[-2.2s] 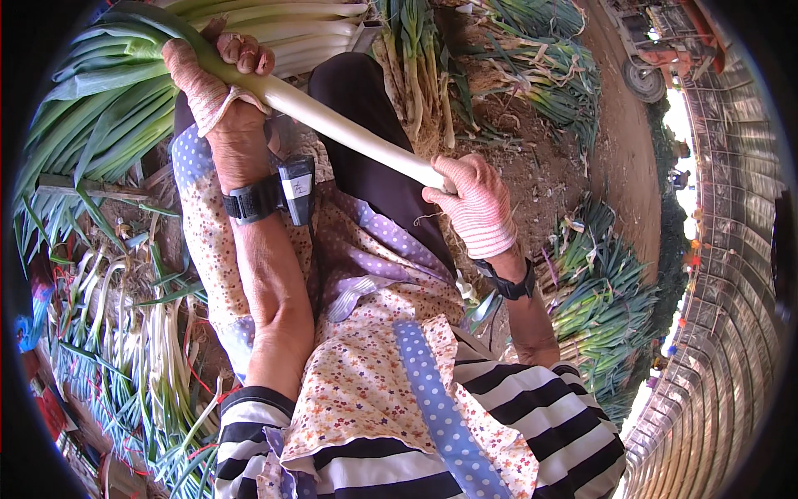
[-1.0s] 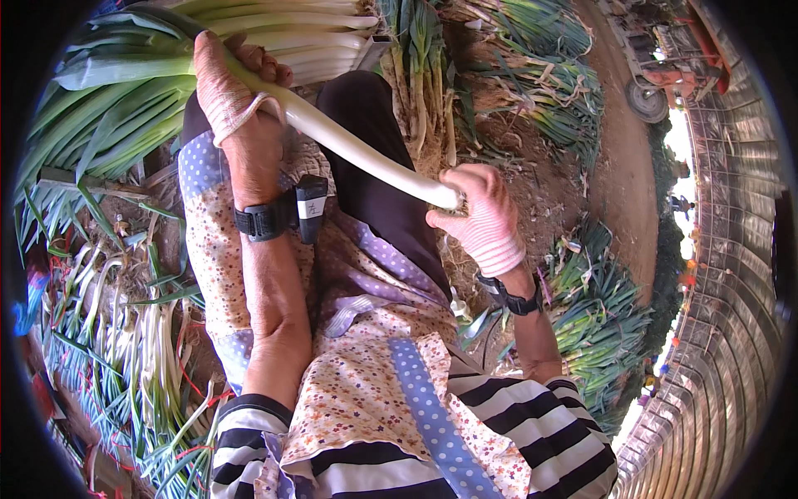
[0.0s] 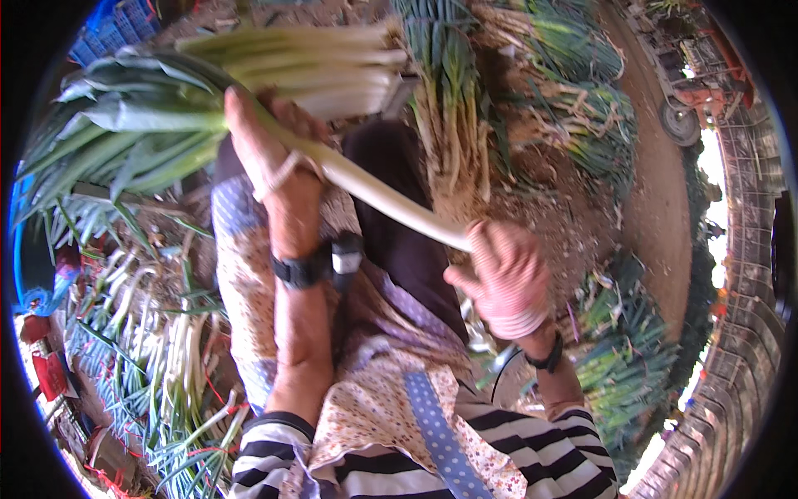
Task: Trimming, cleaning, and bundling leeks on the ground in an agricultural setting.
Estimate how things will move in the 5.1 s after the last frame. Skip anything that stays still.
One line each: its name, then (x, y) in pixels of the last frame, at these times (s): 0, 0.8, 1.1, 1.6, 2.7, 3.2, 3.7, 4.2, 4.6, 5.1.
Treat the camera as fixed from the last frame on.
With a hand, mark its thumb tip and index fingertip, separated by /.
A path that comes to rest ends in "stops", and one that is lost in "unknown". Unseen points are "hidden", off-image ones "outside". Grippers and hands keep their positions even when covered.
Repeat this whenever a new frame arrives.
large peeled leek: (299, 146) (207, 118) outside (210, 24) (232, 43) (227, 50) (231, 35) (240, 18) (244, 22) (244, 26)
left hand: (234, 92)/(274, 90) (90, 132)/(148, 56) unknown
right hand: (452, 272)/(475, 227) (430, 184)/(441, 137) (390, 54)/(401, 22) (341, 28)/(343, 14) (358, 36)/(357, 36) (355, 35)/(354, 35) (347, 32)/(348, 23) (260, 34)/(264, 24) stops

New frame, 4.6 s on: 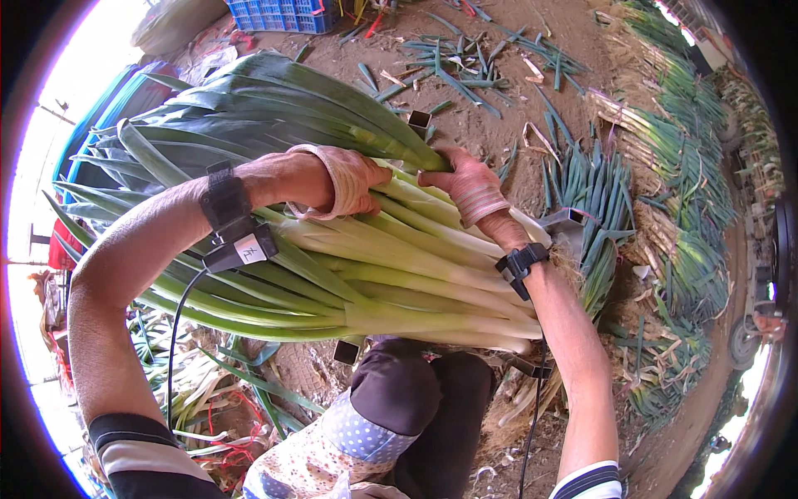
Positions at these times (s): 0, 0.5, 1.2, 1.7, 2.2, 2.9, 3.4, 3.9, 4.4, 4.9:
large peeled leek: (409, 150) (407, 153) (392, 167) (389, 162) (402, 172) (404, 174) hidden hidden hidden hidden
slender curved leek: hidden hidden hidden hidden hidden hidden (592, 473) (622, 467) hidden hidden
left hand: (374, 211)/(374, 186) (339, 203)/(351, 183) (328, 117)/(336, 107) (277, 111)/(263, 99) (307, 159)/(325, 154) (324, 122)/(336, 115) (636, 453)/(625, 437) (606, 374)/(590, 366) (606, 485)/(598, 482) outside/(607, 484)
right hand: (423, 179)/(436, 153) (422, 183)/(431, 159) (417, 191)/(423, 174) (424, 192)/(431, 180) (496, 211)/(503, 192) (570, 255)/(573, 235) (513, 403)/(523, 401) (539, 424)/(539, 421) outside outside

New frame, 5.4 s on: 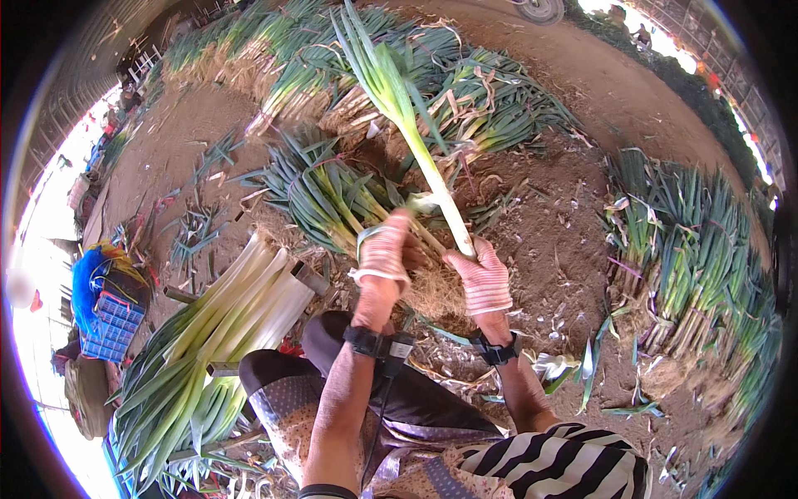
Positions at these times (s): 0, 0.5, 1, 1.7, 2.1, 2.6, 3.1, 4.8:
slender curved leek: (416, 147) (343, 237) (359, 236) (340, 246) (346, 237) (347, 242) (331, 247) (315, 267)
left hand: (411, 222)/(413, 230) (308, 204)/(360, 183) (338, 206)/(362, 196) (296, 220)/(360, 226) (399, 221)/(421, 221) (395, 217)/(396, 212) (346, 200)/(383, 184) (344, 207)/(348, 193)
right hand: (453, 258)/(464, 243) (452, 313)/(465, 284) (403, 231)/(408, 209) (404, 285)/(404, 283) (430, 261)/(418, 278) (429, 297)/(428, 290) (432, 307)/(416, 313) (438, 326)/(426, 293)

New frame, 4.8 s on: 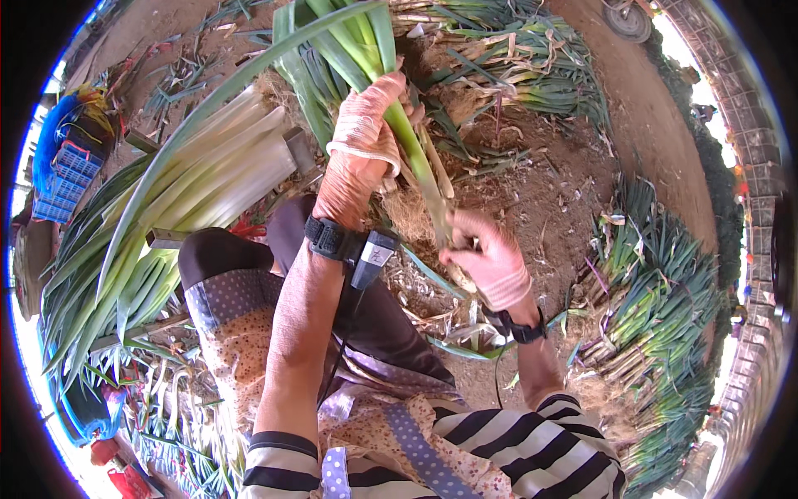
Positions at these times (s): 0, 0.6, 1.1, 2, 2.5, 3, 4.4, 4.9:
slender curved leek: (397, 119) (369, 148) (363, 135) (359, 137) (347, 156) (358, 126) (347, 137) (336, 139)
left hand: (394, 80)/(399, 69) (314, 54)/(364, 72) (282, 79)/(355, 89) (291, 80)/(357, 113) (325, 88)/(343, 115) (327, 69)/(382, 76) (273, 60)/(360, 67) (266, 82)/(311, 90)
right hand: (442, 257)/(451, 216) (485, 344)/(481, 332) (468, 254)/(471, 243) (428, 197)/(433, 185) (444, 208)/(436, 203) (390, 193)/(409, 170) (480, 244)/(481, 240) (451, 255)/(474, 240)

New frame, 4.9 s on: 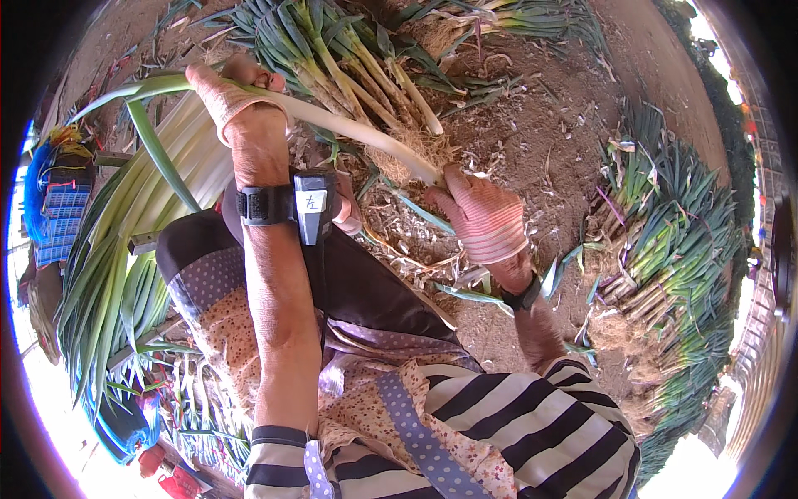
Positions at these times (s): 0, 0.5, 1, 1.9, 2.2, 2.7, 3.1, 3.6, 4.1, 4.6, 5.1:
slender curved leek: (268, 100) (264, 101) (246, 101) (249, 90) (257, 101) (234, 110) (238, 107) (249, 103) (293, 87) (269, 98) (248, 100)
left hand: (188, 69)/(239, 59) (191, 68)/(235, 68) (155, 93)/(209, 66) (156, 87)/(238, 30) (157, 89)/(238, 45) (133, 99)/(200, 61) (133, 99)/(199, 59) (145, 92)/(213, 59) (165, 76)/(262, 29) (157, 78)/(254, 34) (171, 71)/(251, 33)
right hand: (429, 198)/(453, 177) (444, 193)/(467, 183) (528, 220)/(553, 196) (402, 155)/(426, 120) (401, 198)/(414, 180) (488, 199)/(497, 179) (466, 225)/(464, 233) (494, 194)/(508, 178) (421, 139)/(425, 145) (439, 178)/(447, 176) (470, 192)/(497, 161)

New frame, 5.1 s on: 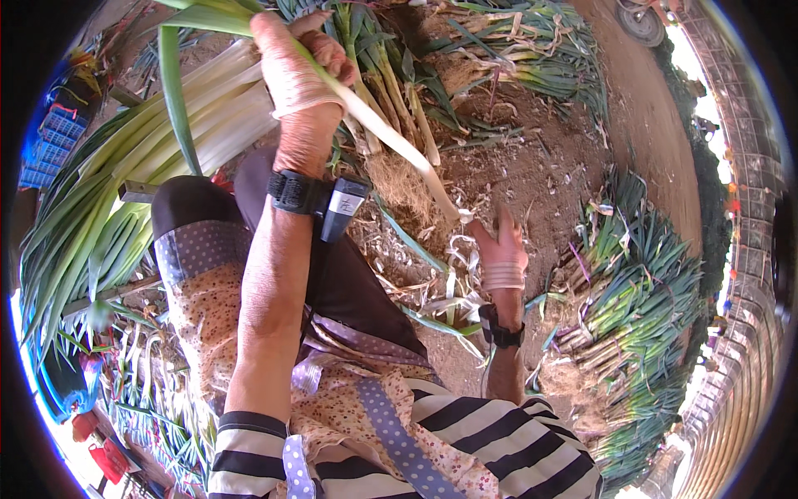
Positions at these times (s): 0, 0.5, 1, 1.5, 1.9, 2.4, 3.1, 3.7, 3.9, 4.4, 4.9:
slender curved leek: (322, 77) (289, 58) (33, 275) (134, 457) (187, 449) hidden hidden hidden hidden hidden hidden
thick leek with dirty skin: hidden hidden hidden hidden hidden hidden (363, 64) (422, 81) (482, 119) (452, 106) (414, 126)
left hand: (260, 18)/(337, 19) (298, 21)/(334, 39) unknown
right hand: (467, 226)/(497, 204) (423, 207)/(444, 197) (373, 199)/(378, 180) (197, 224)/(190, 208) (234, 213)/(226, 200) (435, 260)/(426, 249) (364, 137)/(383, 137) (497, 245)/(528, 229) (531, 366)/(558, 351) (458, 269)/(478, 261) (428, 224)/(443, 223)

